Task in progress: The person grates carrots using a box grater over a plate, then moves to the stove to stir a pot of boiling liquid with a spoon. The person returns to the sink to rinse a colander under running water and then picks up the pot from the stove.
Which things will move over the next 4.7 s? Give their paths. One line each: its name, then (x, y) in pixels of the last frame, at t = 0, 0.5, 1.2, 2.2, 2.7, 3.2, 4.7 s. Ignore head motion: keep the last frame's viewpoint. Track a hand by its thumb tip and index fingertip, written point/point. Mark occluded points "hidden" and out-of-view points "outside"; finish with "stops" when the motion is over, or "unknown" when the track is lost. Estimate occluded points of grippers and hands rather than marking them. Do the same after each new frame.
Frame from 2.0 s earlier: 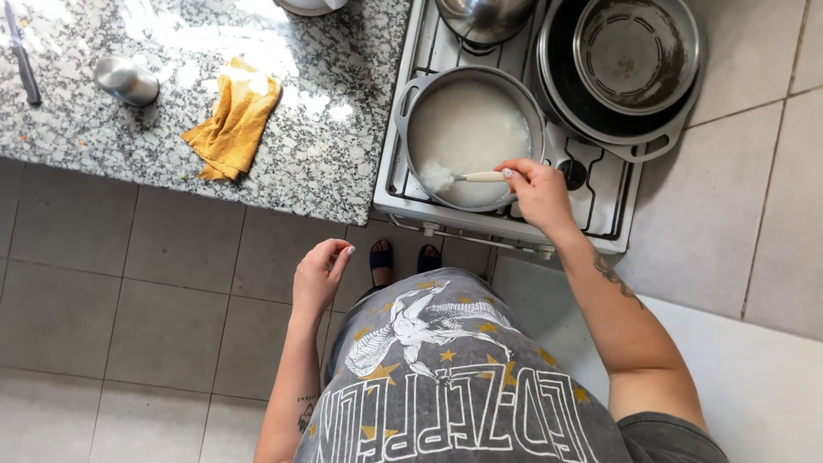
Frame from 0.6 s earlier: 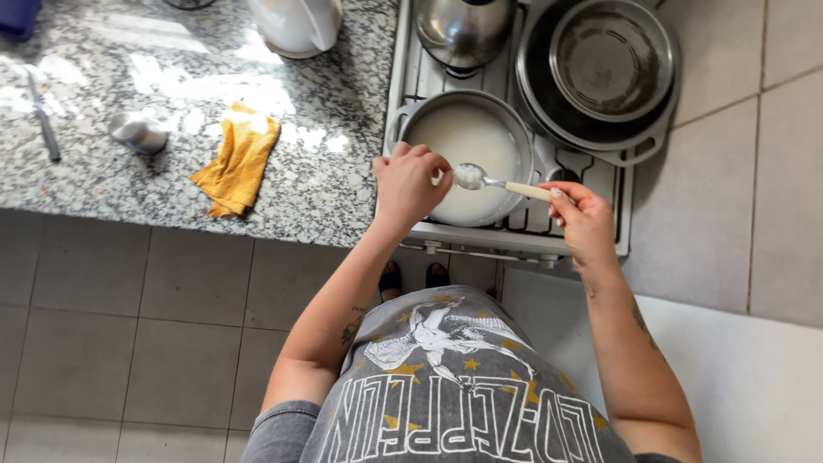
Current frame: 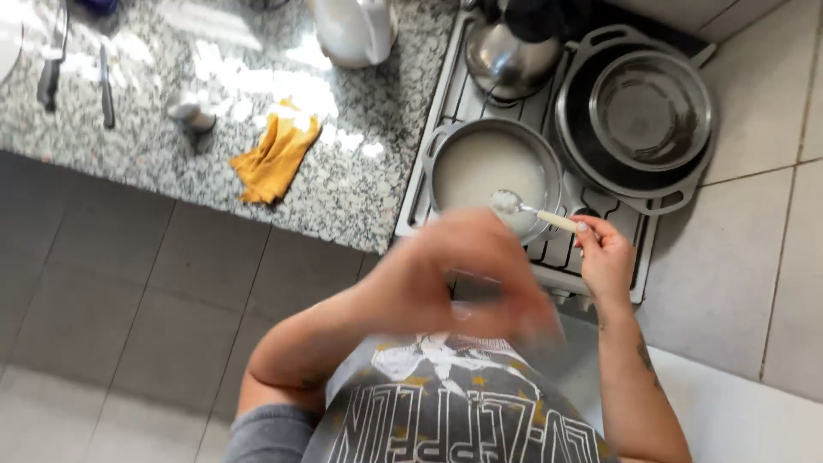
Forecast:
spoon with cream handle: (540, 213) (481, 213) (534, 212) (610, 196) (648, 165) hidden hidden
left hand: (526, 312)/(535, 308) outside (357, 281)/(362, 277) (386, 271)/(392, 270) (378, 274)/(383, 270) (305, 204)/(275, 190) outside
right hand: (579, 231)/(571, 223) (499, 216)/(489, 211) (554, 229)/(535, 216) (636, 233)/(631, 227) (661, 192)/(685, 180) (538, 182)/(548, 169) outside

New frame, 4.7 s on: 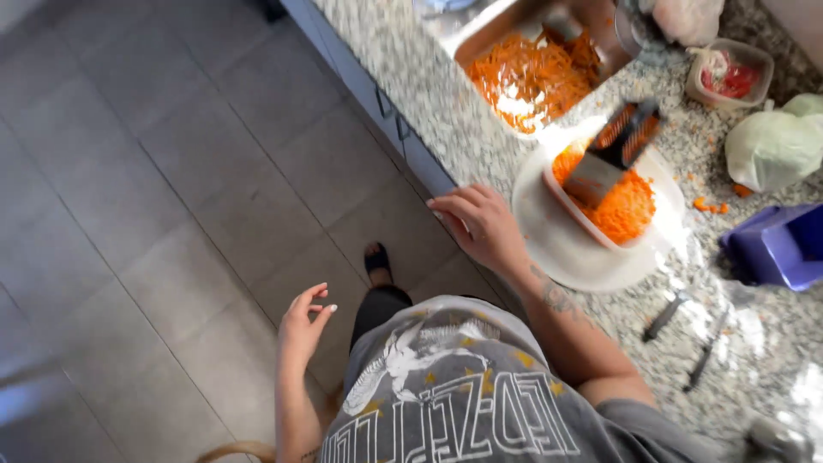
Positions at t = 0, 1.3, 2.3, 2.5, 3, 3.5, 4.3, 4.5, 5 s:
pair of peeled carrots: hidden outside (660, 12) stops
left hand: (332, 307)/(326, 287) outside outside outside outside outside outside outside outside
right hand: (442, 211)/(433, 210) (496, 1)/outside outside outside outside outside outside outside outside

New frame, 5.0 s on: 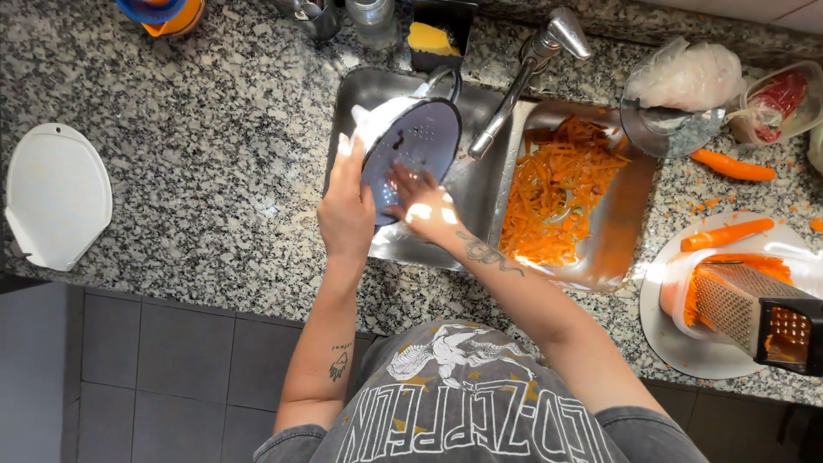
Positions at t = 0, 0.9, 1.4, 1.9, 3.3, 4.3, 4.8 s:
light blue colander: (409, 157) (411, 153) (411, 162) (430, 172) (402, 147) (410, 174) (412, 174)
left hand: (355, 186)/(365, 137) (351, 191)/(348, 136) (348, 192)/(352, 141) (379, 201)/(366, 161) (363, 184)/(367, 175) (371, 209)/(357, 185) (379, 213)/(343, 192)
right hand: (386, 207)/(389, 173) (362, 178)/(366, 131) (374, 206)/(371, 163) (486, 183)/(497, 140) (534, 130)/(545, 98) (551, 203)/(555, 182) (495, 244)/(496, 226)

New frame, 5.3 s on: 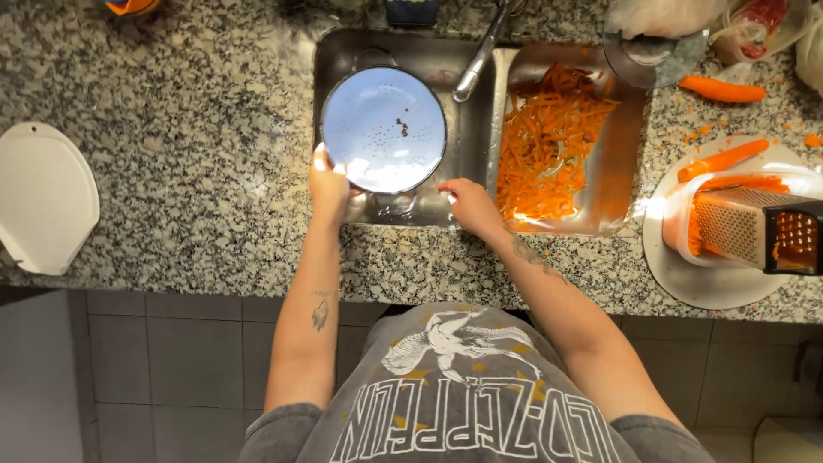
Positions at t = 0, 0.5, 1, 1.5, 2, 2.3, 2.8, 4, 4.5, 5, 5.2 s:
light blue colander: (383, 130) (331, 117) (345, 121) (396, 133) (399, 139) (398, 136) (398, 136) hidden hidden hidden hidden
metal sink drain strainer: hidden (402, 132) (425, 100) (450, 66) (452, 80) hidden hidden hidden hidden hidden hidden
left hand: (342, 169)/(326, 150) (295, 173)/(276, 151) (308, 171)/(290, 151) (358, 176)/(340, 159) (366, 184)/(349, 169) (381, 182)/(345, 156) (503, 264)/(498, 245) outside outside outside outside
right hand: (450, 202)/(438, 190) (409, 139)/(402, 137) (428, 108)/(427, 106) (468, 100)/(461, 89) (481, 140)/(483, 123) (535, 166)/(542, 139) (593, 283)/(594, 260) outside outside outside outside

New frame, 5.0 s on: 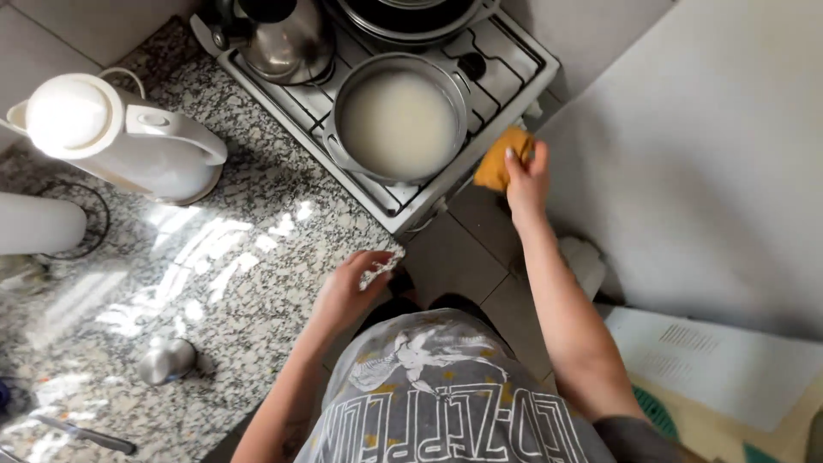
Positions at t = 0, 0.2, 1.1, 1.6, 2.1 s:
yellow cloth: (503, 158) (481, 91) (465, 81) (474, 102) (407, 161)
gray two-handled pot of rice: (400, 120) (400, 120) (396, 123) (400, 133) (329, 200)
left hand: (392, 278)/(394, 258) (376, 259)/(376, 240) (382, 191)/(375, 186) (304, 166)/(306, 165) (288, 357)/(294, 342)
right hand: (509, 146)/(524, 143) (484, 72)/(486, 75) (443, 83)/(448, 76) (456, 99)/(460, 91) (391, 159)/(382, 149)

